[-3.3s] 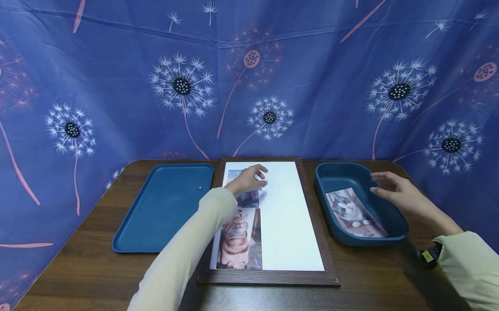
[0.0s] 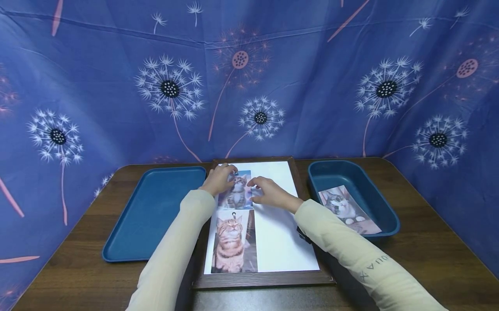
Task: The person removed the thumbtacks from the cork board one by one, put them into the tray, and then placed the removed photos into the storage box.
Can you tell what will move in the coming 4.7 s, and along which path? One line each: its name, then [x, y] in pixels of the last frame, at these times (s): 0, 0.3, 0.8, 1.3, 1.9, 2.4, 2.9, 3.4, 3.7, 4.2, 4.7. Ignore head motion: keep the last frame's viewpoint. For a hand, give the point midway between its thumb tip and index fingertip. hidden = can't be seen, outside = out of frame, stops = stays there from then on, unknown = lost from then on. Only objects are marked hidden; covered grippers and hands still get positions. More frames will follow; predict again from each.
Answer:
right hand: [253, 194] [249, 196] [246, 200] stops

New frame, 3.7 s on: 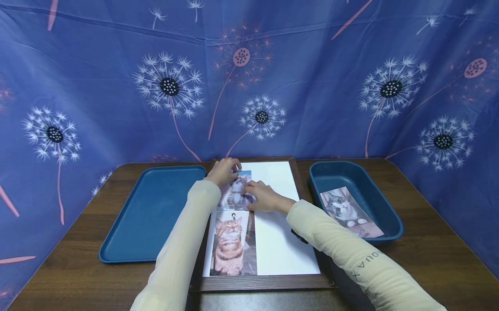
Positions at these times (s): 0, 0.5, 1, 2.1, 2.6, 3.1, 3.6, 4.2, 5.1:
small metal thumbtack: [236, 171] [236, 171] [236, 172] [237, 172] [237, 172] [237, 172] [235, 171] [228, 171] [207, 177]
left hand: [243, 172] [243, 172] [243, 173] [242, 174] [242, 174] [241, 174] [240, 173] [232, 173] [211, 177]

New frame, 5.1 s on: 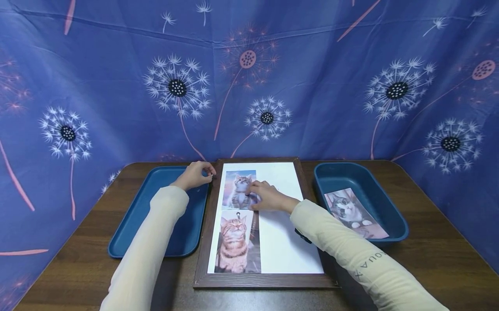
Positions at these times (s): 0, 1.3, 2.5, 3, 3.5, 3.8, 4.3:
small metal thumbtack: [213, 176] [203, 184] hidden hidden hidden hidden hidden
left hand: [216, 177] [206, 187] [216, 179] [229, 176] [238, 176] stops

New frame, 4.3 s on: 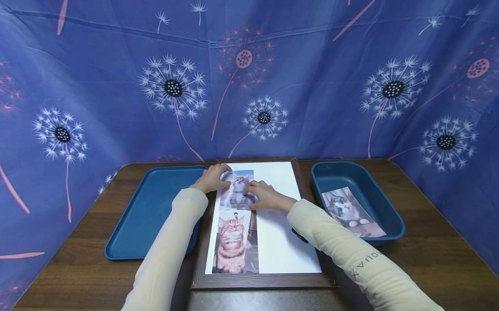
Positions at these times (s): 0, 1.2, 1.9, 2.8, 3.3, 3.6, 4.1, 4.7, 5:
right hand: [248, 203] [263, 189] [292, 181] [332, 178] [355, 176] [368, 175] [379, 180] [382, 185] [382, 185]

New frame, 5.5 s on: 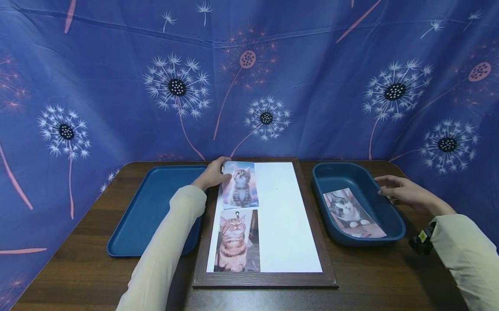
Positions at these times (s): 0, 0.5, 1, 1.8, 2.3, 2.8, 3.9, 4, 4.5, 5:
gray kitten photo with pastel background: [240, 185] [243, 182] [254, 180] [280, 181] [300, 180] [319, 186] [344, 194] [341, 195] [342, 200] [344, 203]
left hand: [235, 167] [238, 162] [249, 160] [277, 160] [293, 159] [313, 164] [332, 171] [331, 172] [334, 180] [336, 184]

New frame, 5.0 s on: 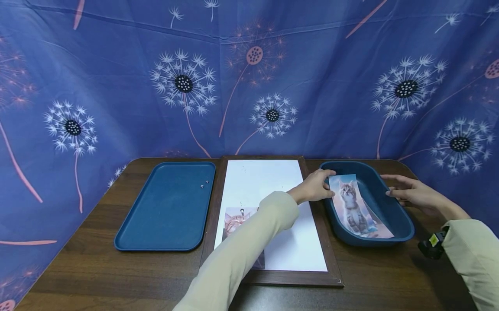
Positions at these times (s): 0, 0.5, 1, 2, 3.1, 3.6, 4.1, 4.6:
gray kitten photo with pastel background: [351, 203] [355, 206] [360, 215] stops
left hand: [343, 184] [345, 184] [341, 180] [305, 183] [275, 191] [266, 194] [259, 201] [253, 207]
right hand: [391, 183] [391, 183] [391, 184] [390, 184] [366, 177] [341, 184] [321, 194] [301, 208]

